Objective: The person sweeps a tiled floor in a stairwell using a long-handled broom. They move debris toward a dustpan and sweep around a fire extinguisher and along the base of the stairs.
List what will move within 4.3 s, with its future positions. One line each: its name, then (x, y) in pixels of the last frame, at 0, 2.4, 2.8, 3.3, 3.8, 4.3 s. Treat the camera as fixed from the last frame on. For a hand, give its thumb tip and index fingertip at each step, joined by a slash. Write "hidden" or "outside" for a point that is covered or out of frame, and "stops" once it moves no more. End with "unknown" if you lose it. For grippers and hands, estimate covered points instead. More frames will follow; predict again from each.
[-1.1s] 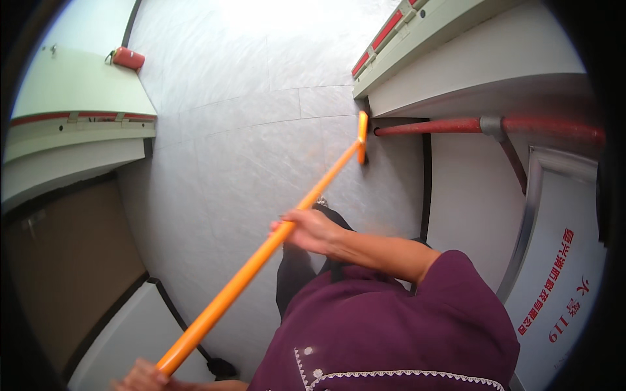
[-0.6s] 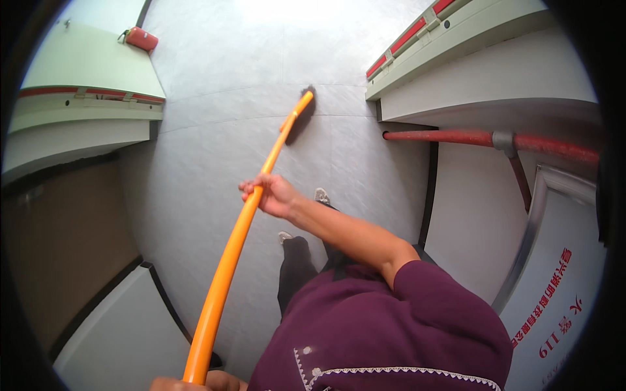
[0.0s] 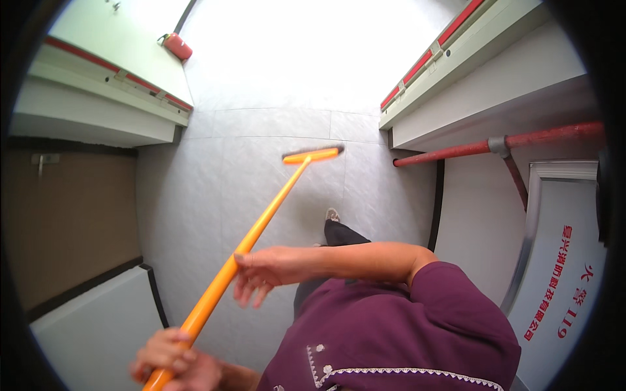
orange long-handled broom: (252, 238) (239, 198) (271, 75) (261, 105) (225, 134) (323, 3)
left hand: outside/(153, 358) (258, 211)/(254, 207) (309, 85)/(309, 82) (290, 109)/(291, 102) (233, 161)/(233, 156) (351, 24)/(350, 21)
right hand: (242, 259)/(239, 280) (249, 138)/(250, 134) outside outside (248, 77)/(251, 75) unknown

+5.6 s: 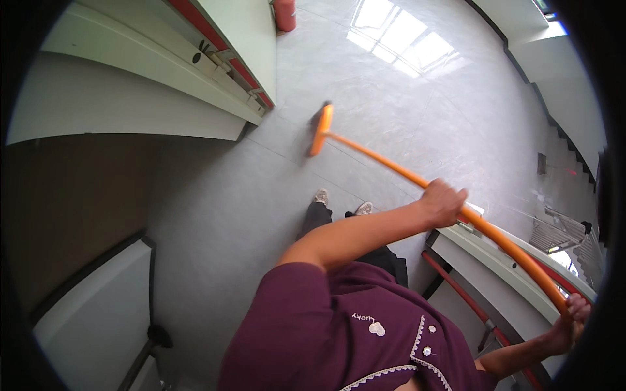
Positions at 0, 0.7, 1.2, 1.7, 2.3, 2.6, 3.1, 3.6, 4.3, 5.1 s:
orange long-handled broom: (442, 195) (401, 180) (491, 192) (431, 221) (520, 236) (505, 214) (458, 119) (500, 135) (491, 95) outside
left hand: (452, 208)/(455, 201) (389, 178)/(390, 176) (484, 199)/(487, 197) (393, 221)/(398, 216) (505, 238)/(508, 238) (476, 208)/(484, 207) (425, 129)/(433, 128) (505, 149)/(510, 146) (475, 113)/(481, 111) outside
right hand: (572, 319)/(573, 321) (526, 261)/(526, 256) (553, 321)/(556, 316) (505, 275)/(506, 271) (532, 353)/(537, 345) (542, 320)/(543, 318) (541, 186)/(542, 181) unknown

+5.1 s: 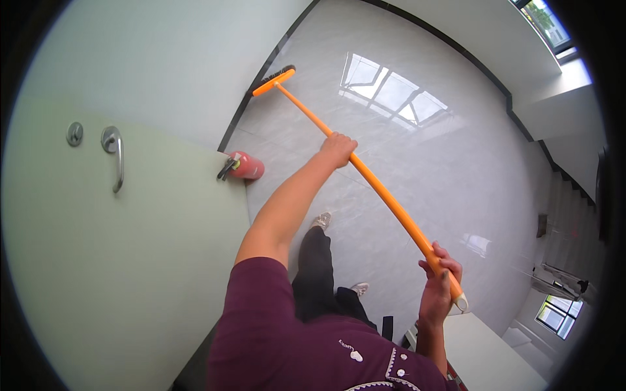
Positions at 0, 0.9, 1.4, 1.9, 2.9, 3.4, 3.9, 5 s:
orange long-handled broom: (352, 158) (326, 157) (468, 257) (434, 273) (485, 302) (505, 262) (514, 313) (424, 300)
left hand: (346, 156)/(349, 154) (321, 163)/(323, 160) (451, 262)/(455, 260) (398, 257)/(408, 252) (456, 280)/(461, 279) (469, 253)/(473, 254) (512, 326)/(515, 326) (497, 309)/(494, 310)
right hand: (448, 271)/(446, 265) (443, 237)/(444, 231) (525, 377)/(527, 369) (478, 359)/(479, 354) (489, 383)/(489, 380) (535, 330)/(537, 326) unknown

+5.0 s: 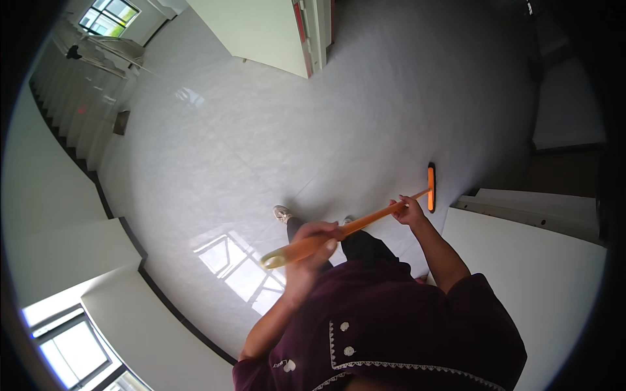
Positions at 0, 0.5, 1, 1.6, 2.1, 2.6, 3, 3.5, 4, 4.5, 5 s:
orange long-handled broom: (377, 215) (217, 170) (192, 152) (187, 89) (242, 72) (181, 85) (173, 106) (174, 81) (136, 104) (158, 114) (125, 143)
left hand: (330, 243)/(326, 229) (95, 205)/(106, 207) (63, 234)/(70, 236) (84, 114)/(84, 120) (140, 93)/(141, 94) (95, 93)/(96, 107) (76, 167)/(80, 174) (113, 92)/(111, 96) (64, 137)/(69, 138) (87, 166)/(88, 175) (53, 202)/(52, 210)
right hand: (400, 197)/(398, 199) (239, 172)/(240, 172) (223, 155)/(221, 159) (201, 114)/(201, 115) (273, 92)/(272, 95) (197, 112)/(199, 114) (199, 120)/(201, 123) (206, 90)/(207, 90) (155, 125)/(156, 125) (196, 121)/(197, 121) (156, 151)/(156, 155)

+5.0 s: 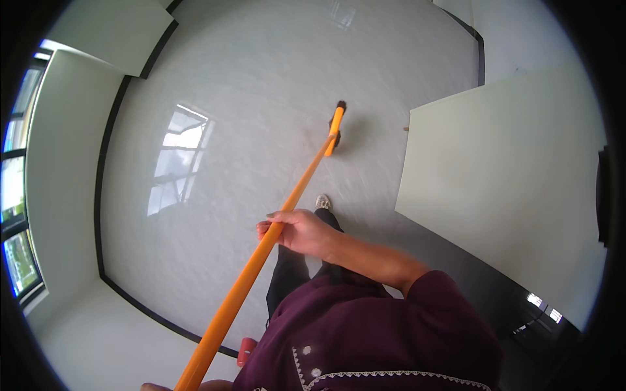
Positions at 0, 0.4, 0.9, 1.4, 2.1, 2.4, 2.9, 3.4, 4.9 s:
orange long-handled broom: (274, 231) (312, 146) (271, 135) (364, 95) (362, 146) (323, 142) (403, 183) (384, 119) outside
left hand: outside (308, 271)/(291, 246) (273, 326)/(242, 306) (287, 284)/(265, 255) (273, 285)/(265, 267) (258, 306)/(247, 291) (210, 286)/(202, 272) (148, 218)/(148, 210) outside
right hand: (275, 212)/(270, 218) (311, 125)/(310, 129) (271, 120)/(269, 125) (342, 86)/(340, 82) (350, 144)/(339, 132) (300, 142)/(295, 133) (398, 183)/(394, 166) (371, 106)/(374, 108) outside

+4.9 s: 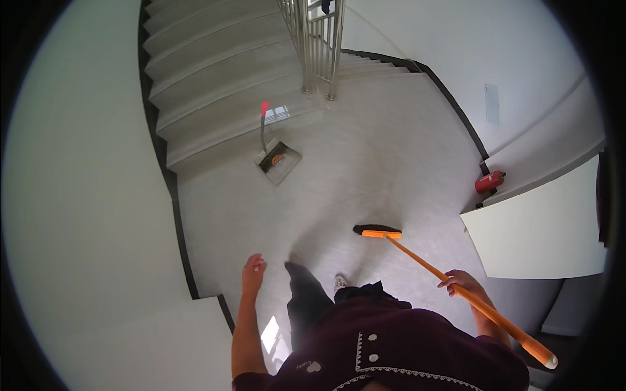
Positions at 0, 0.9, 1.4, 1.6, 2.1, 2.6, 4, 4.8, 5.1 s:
orange long-handled broom: (454, 285) (457, 298) (450, 296) (465, 287) (464, 302) (474, 310) (461, 284) (455, 293) (432, 205)
gray dustpan with pink-tipped handle: (276, 159) (277, 182) (282, 176) (310, 186) (357, 201) (379, 210) (384, 210) (378, 183) (377, 188)
left hand: (263, 263)/(260, 256) (292, 134)/(284, 135) (337, 136)/(332, 134) (370, 141)/(366, 140) (433, 175)/(429, 171) (449, 197)/(444, 192) (458, 199)/(454, 195) (440, 163)/(438, 161) (434, 163)/(435, 161)
right hand: (443, 284)/(443, 280) (455, 301)/(455, 295) (450, 297)/(448, 294) (465, 283)/(466, 282) (465, 293)/(462, 293) (475, 306)/(472, 307) (461, 280)/(457, 282) (455, 285)/(453, 290) (435, 201)/(427, 206)

